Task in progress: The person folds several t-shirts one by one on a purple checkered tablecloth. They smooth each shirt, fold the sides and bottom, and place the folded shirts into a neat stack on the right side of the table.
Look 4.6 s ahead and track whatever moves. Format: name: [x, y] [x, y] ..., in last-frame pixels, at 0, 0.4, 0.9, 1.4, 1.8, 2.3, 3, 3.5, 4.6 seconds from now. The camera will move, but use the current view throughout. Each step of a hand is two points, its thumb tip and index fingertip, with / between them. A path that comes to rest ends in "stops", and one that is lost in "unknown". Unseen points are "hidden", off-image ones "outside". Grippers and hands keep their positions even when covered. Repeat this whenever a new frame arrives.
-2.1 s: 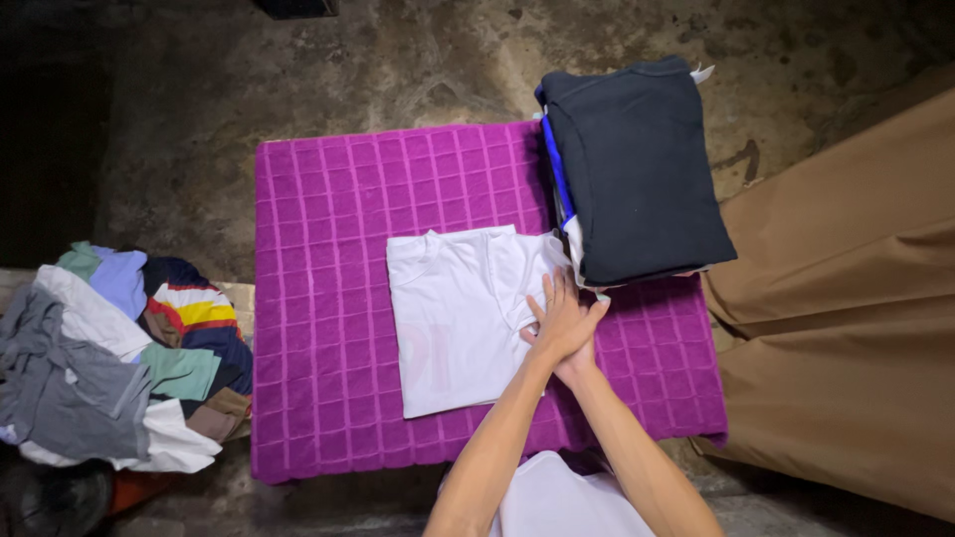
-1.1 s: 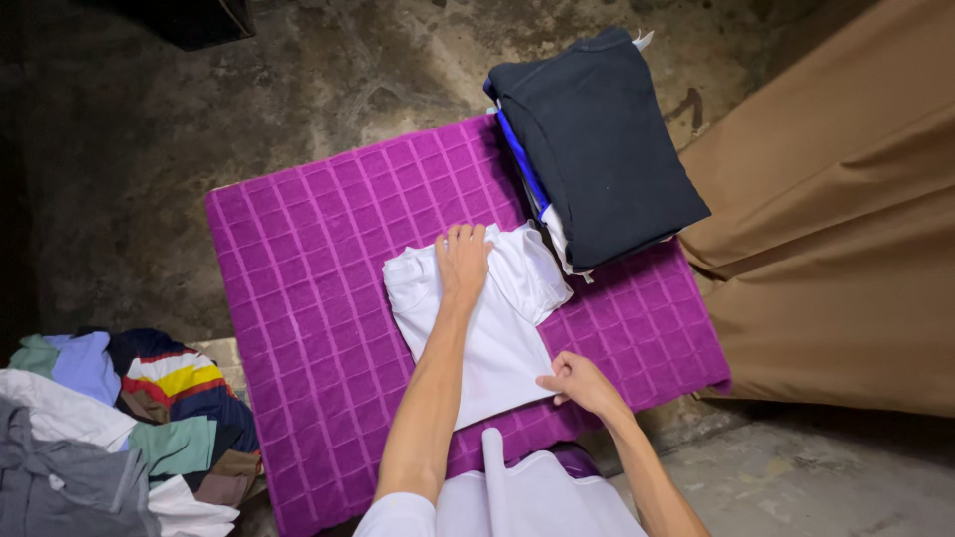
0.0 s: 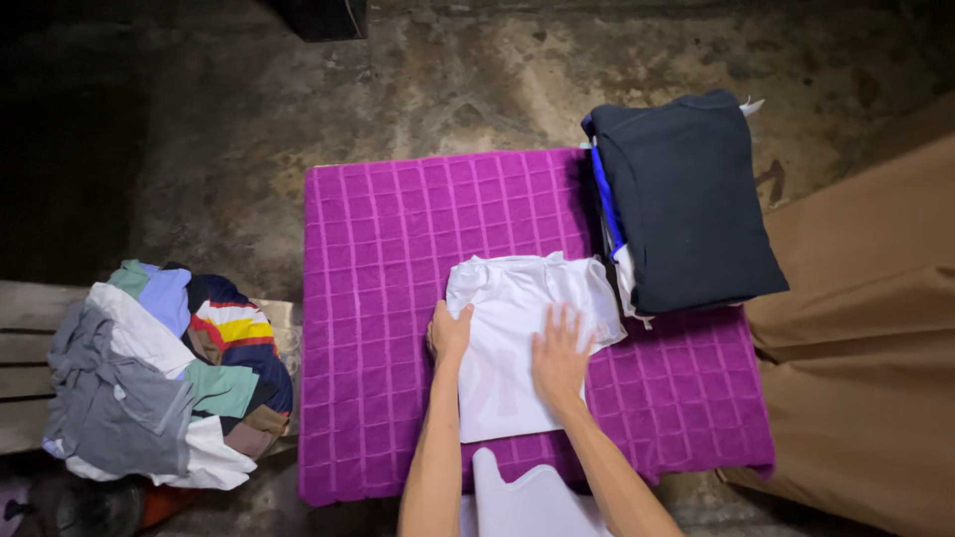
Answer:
white t-shirt: [519, 343] [517, 346] [404, 272] [387, 252] [379, 237] [424, 343] [425, 339] [426, 335] [420, 290]
left hand: [472, 305]/[446, 304] [474, 303]/[482, 299] [443, 295]/[432, 260] [360, 242]/[366, 229] [327, 281]/[334, 249] [378, 437]/[338, 403] [360, 395]/[363, 374] [332, 350]/[345, 351] [330, 286]/[327, 284]
right hand: [535, 337]/[549, 305] [522, 352]/[544, 320] [425, 365]/[498, 293] [475, 285]/[461, 243] [529, 270]/[499, 232] [524, 410]/[507, 376] [523, 359]/[518, 350] [533, 333]/[533, 326] [500, 239]/[507, 233]

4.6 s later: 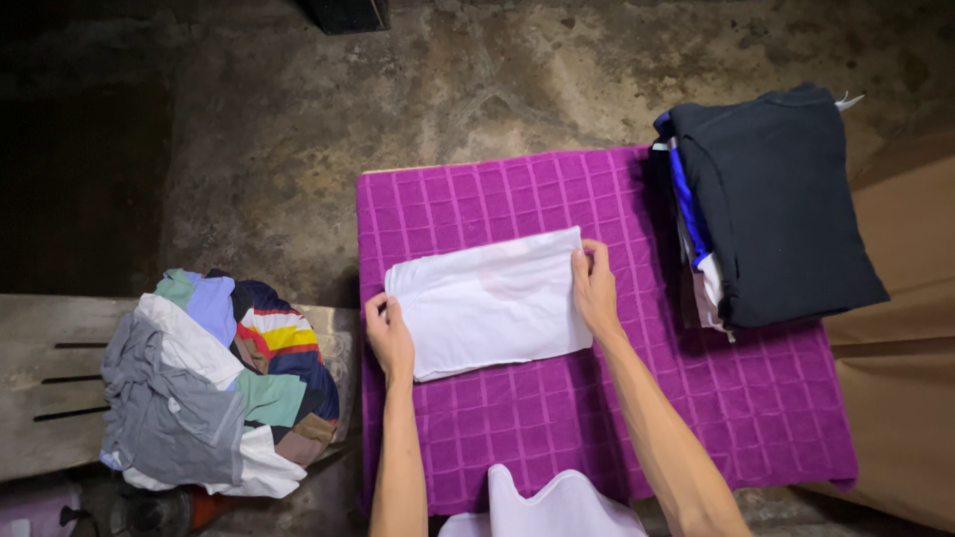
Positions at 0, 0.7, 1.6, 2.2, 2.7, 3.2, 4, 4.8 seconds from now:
white t-shirt: [488, 303] [501, 300] [495, 322] [516, 367] [518, 371] [513, 367] [512, 371] [502, 368]
left hand: [392, 298]/[387, 294] [475, 324]/[438, 303] [456, 357]/[442, 367] [449, 313]/[433, 304] [505, 311]/[498, 301] [507, 323]/[485, 290] [510, 333]/[483, 302] [465, 356]/[444, 350]
right hand: [577, 252]/[581, 244] [509, 308]/[517, 275] [526, 325]/[500, 305] [584, 399]/[573, 351] [532, 314]/[527, 302] [516, 297]/[515, 282] [508, 329]/[514, 295] [533, 361]/[566, 333]

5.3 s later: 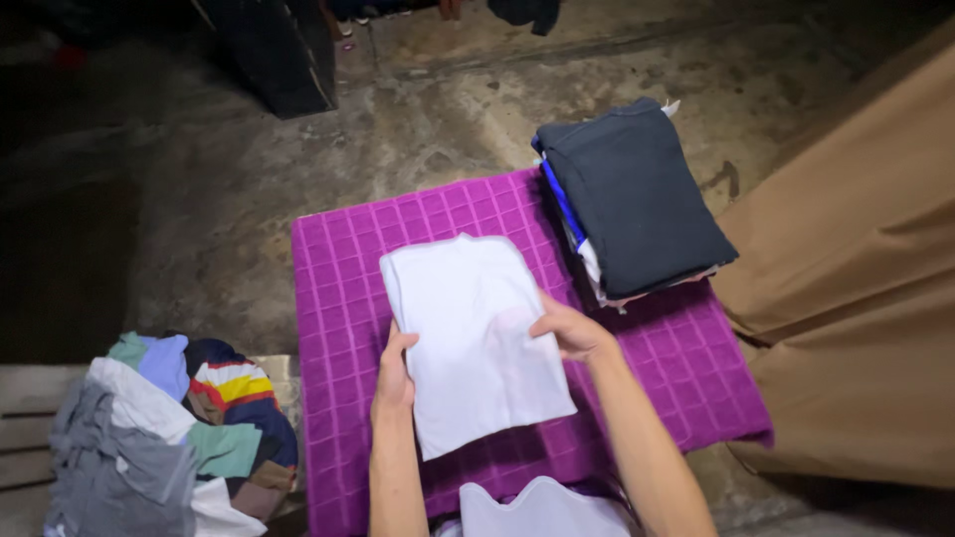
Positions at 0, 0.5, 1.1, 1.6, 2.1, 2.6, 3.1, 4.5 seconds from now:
white t-shirt: [475, 340] [639, 185] [620, 216] [626, 215] [628, 205] [614, 219] [622, 213] [640, 197]
left hand: [413, 336]/[414, 300] [578, 200]/[558, 156] [564, 195]/[559, 206] [582, 185]/[553, 198] [573, 174]/[537, 174] [537, 210]/[547, 216] [555, 201]/[539, 206] [600, 171]/[566, 153]
right hand: [534, 333]/[511, 282] [726, 180]/[680, 126] [689, 213]/[674, 209] [677, 233]/[673, 218] [664, 162]/[672, 171] [694, 167]/[655, 175] [678, 170]/[648, 178] [631, 170]/[633, 136]

